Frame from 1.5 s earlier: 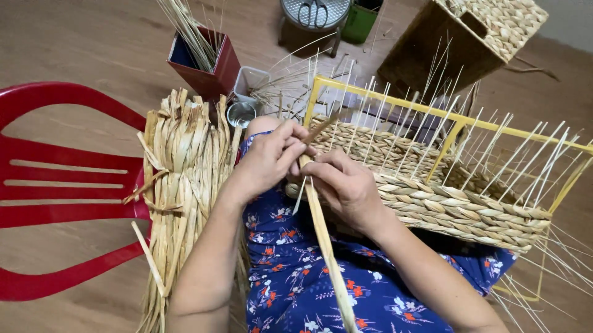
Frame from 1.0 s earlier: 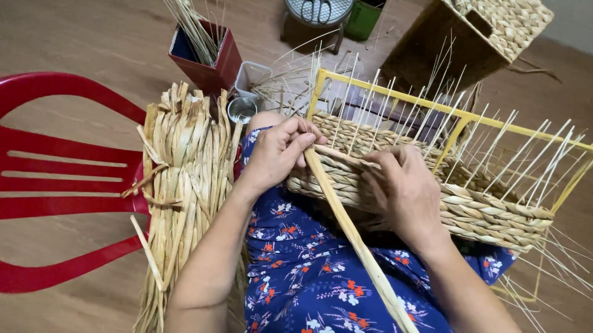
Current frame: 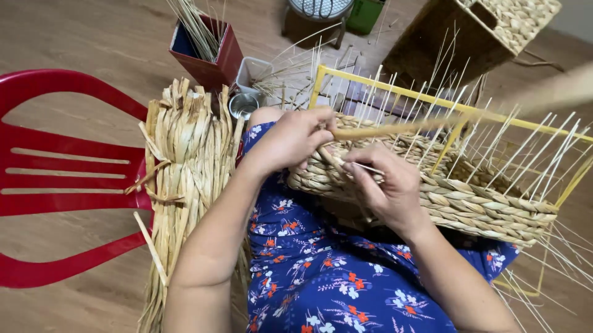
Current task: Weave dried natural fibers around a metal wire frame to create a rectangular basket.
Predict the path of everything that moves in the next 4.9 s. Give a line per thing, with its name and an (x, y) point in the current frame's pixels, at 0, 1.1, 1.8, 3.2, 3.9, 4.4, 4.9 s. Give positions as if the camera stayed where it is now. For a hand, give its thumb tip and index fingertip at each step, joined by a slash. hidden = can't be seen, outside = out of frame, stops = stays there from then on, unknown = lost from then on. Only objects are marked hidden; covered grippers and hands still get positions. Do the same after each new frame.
tan dried fiber strand: (445, 121) (471, 208) (374, 186) (380, 191) (463, 241) (463, 241) (477, 226)
long greenish dried fiber strand: hidden hidden hidden (179, 176) (304, 184) (390, 218) (535, 276)
left hand: (329, 135)/(329, 134) (336, 155)/(344, 136) (348, 143)/(348, 138) (188, 146)/(182, 148) (303, 190)/(308, 173) (344, 191)/(348, 181) (354, 152)/(353, 143)
right hand: (351, 165)/(350, 156) (383, 168)/(378, 159) (372, 152)/(380, 134) (398, 175)/(398, 165) (375, 171)/(373, 146) unknown

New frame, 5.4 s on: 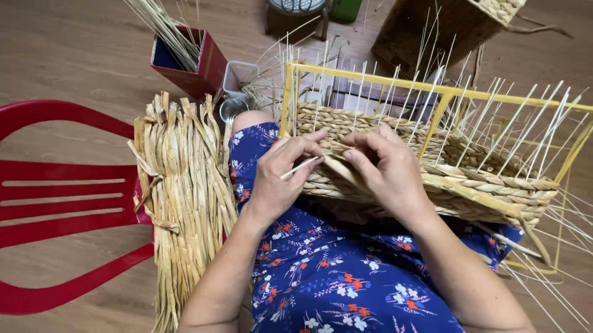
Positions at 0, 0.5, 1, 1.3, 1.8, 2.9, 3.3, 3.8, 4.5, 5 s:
tan dried fiber strand: (449, 186) (449, 199) (491, 198) (493, 211) (490, 209) (424, 158) (486, 184) (500, 194) (475, 213) (440, 198)
long greenish dried fiber strand: (482, 227) (484, 229) (369, 148) (448, 204) (458, 144) (412, 210) (471, 214) (460, 136) (410, 160) (424, 164)
left hand: (318, 160)/(317, 152) (328, 145)/(321, 136) (344, 159)/(347, 145) (338, 147)/(344, 142) (340, 145)/(339, 140) (337, 130)/(342, 128) (352, 157)/(358, 135) (358, 152)/(356, 144) (369, 152)/(376, 145) (359, 142)/(359, 125)
right hand: (347, 155)/(349, 143) (338, 159)/(343, 143) (380, 152)/(387, 147) (349, 152)/(353, 153) (389, 164)/(388, 157) (401, 166)/(414, 160) (368, 184)/(377, 170) (390, 157)/(393, 156) (417, 167)/(422, 145) (416, 184)/(434, 174)

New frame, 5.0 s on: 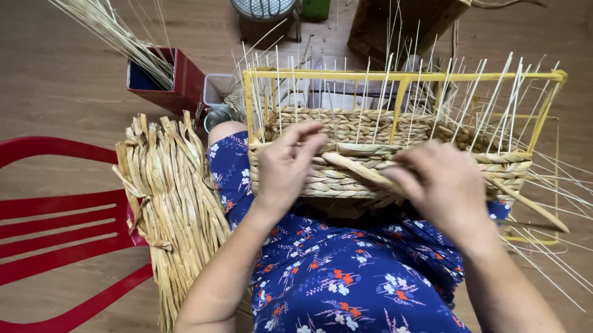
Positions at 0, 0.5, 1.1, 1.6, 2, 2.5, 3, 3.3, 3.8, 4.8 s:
tan dried fiber strand: (385, 182) (489, 147) (415, 62) (389, 155) (439, 162) (419, 170) (399, 176) (392, 177) (422, 206) (413, 204)
long greenish dried fiber strand: (389, 150) (502, 189) (459, 185) (403, 174) (396, 186) (467, 88) (418, 87) (445, 95) (465, 101) (465, 189)
left hand: (322, 138)/(321, 122) (358, 156)/(353, 151) (343, 141)/(340, 142) (350, 133)/(351, 140) (349, 150)/(353, 109) (365, 142)/(358, 141) (357, 143)/(355, 141) (359, 141)/(357, 139) (368, 145)/(368, 142) (363, 139)/(371, 139)
right hand: (384, 171)/(400, 159) (393, 155)/(389, 141) (366, 144)/(365, 144) (399, 155)/(416, 149) (396, 193)/(407, 176) (434, 157)/(435, 145) (398, 132)/(394, 132) (400, 144)/(394, 139) (423, 148)/(424, 118) (552, 215)/(533, 211)

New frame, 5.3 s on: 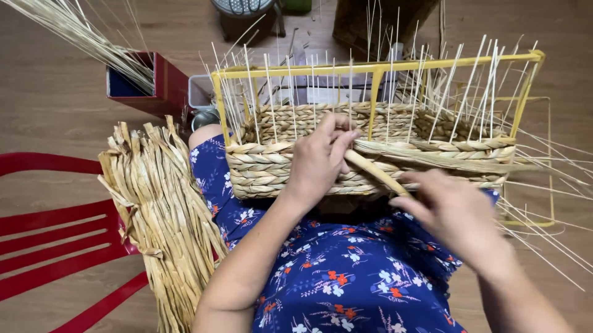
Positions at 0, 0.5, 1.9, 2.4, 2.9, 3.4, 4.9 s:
woven basket with yellow wire frame: (371, 129) (373, 124) (364, 120) (343, 131) (349, 136) (342, 137) (345, 132)
tan dried fiber strand: (389, 183) (394, 65) (448, 151) (417, 153) (421, 159) (412, 160) (380, 158)
long greenish dried fiber strand: (459, 164) (492, 171) (415, 179) (415, 179) (415, 179) (415, 179) (465, 109)
left hand: (351, 132)/(347, 124) (366, 153)/(354, 149) (216, 146)/(203, 127) (204, 156)/(202, 141) (214, 159)/(210, 145) (214, 161)/(214, 145) (354, 149)/(353, 139)
right hand: (405, 195)/(416, 176) (375, 122)/(363, 105) (450, 156)/(454, 143) (445, 157)/(448, 148) (451, 162)/(453, 152) (455, 163)/(456, 155) (381, 144)/(379, 131)

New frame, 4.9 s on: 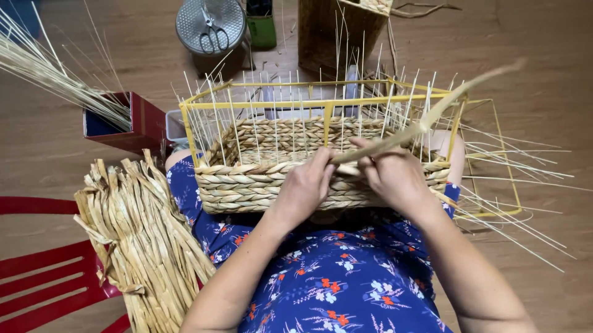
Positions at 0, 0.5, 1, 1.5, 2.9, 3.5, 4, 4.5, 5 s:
tan dried fiber strand: (357, 172) (376, 209) (384, 210) (384, 211) (396, 158) (390, 164) (390, 175) (407, 187) (399, 191)
long greenish dried fiber strand: (426, 122) (428, 105) (453, 185) (443, 172) (410, 192) (430, 142) (471, 113) (434, 162) (471, 158)
left hand: (332, 165)/(330, 156) (340, 154)/(337, 147) (344, 156)/(352, 151) (340, 148)/(345, 146) (345, 147)/(345, 140) (374, 161)/(367, 154) (366, 148)/(366, 143) (383, 154)/(388, 152) (368, 149)/(375, 134)
right hand: (357, 158)/(354, 147) (366, 176)/(360, 167) (429, 197)/(443, 187) (404, 209)/(400, 186) (410, 166)/(427, 157) (405, 170)/(408, 162) (411, 133)/(406, 131) (426, 165)/(434, 150) (418, 197)/(407, 180)

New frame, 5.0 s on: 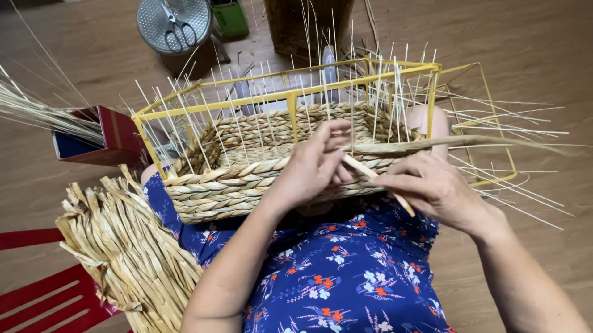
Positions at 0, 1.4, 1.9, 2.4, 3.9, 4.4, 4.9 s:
woven basket with yellow wire frame: (292, 143) (292, 142) (305, 147) (303, 153) (291, 155) stops
tan dried fiber strand: (382, 181) (396, 147) (395, 151) stops
long greenish dried fiber strand: (445, 141) (445, 141) (410, 168) (402, 167) (423, 184) (423, 184) (434, 189)
pale dried fiber strand: hidden hidden hidden (147, 244) (217, 206) (411, 180) hidden
left hand: (340, 145)/(346, 128) (339, 137)/(340, 128) (344, 165)/(346, 140) (144, 222)/(141, 222) (219, 211)/(230, 205) (316, 226)/(320, 207) (368, 161)/(365, 145)
right hand: (399, 187)/(384, 171) (428, 146)/(434, 138) (417, 162)/(414, 156) (412, 157)/(411, 155) (342, 205)/(333, 171) (542, 157)/(528, 152) (531, 194)/(533, 189)

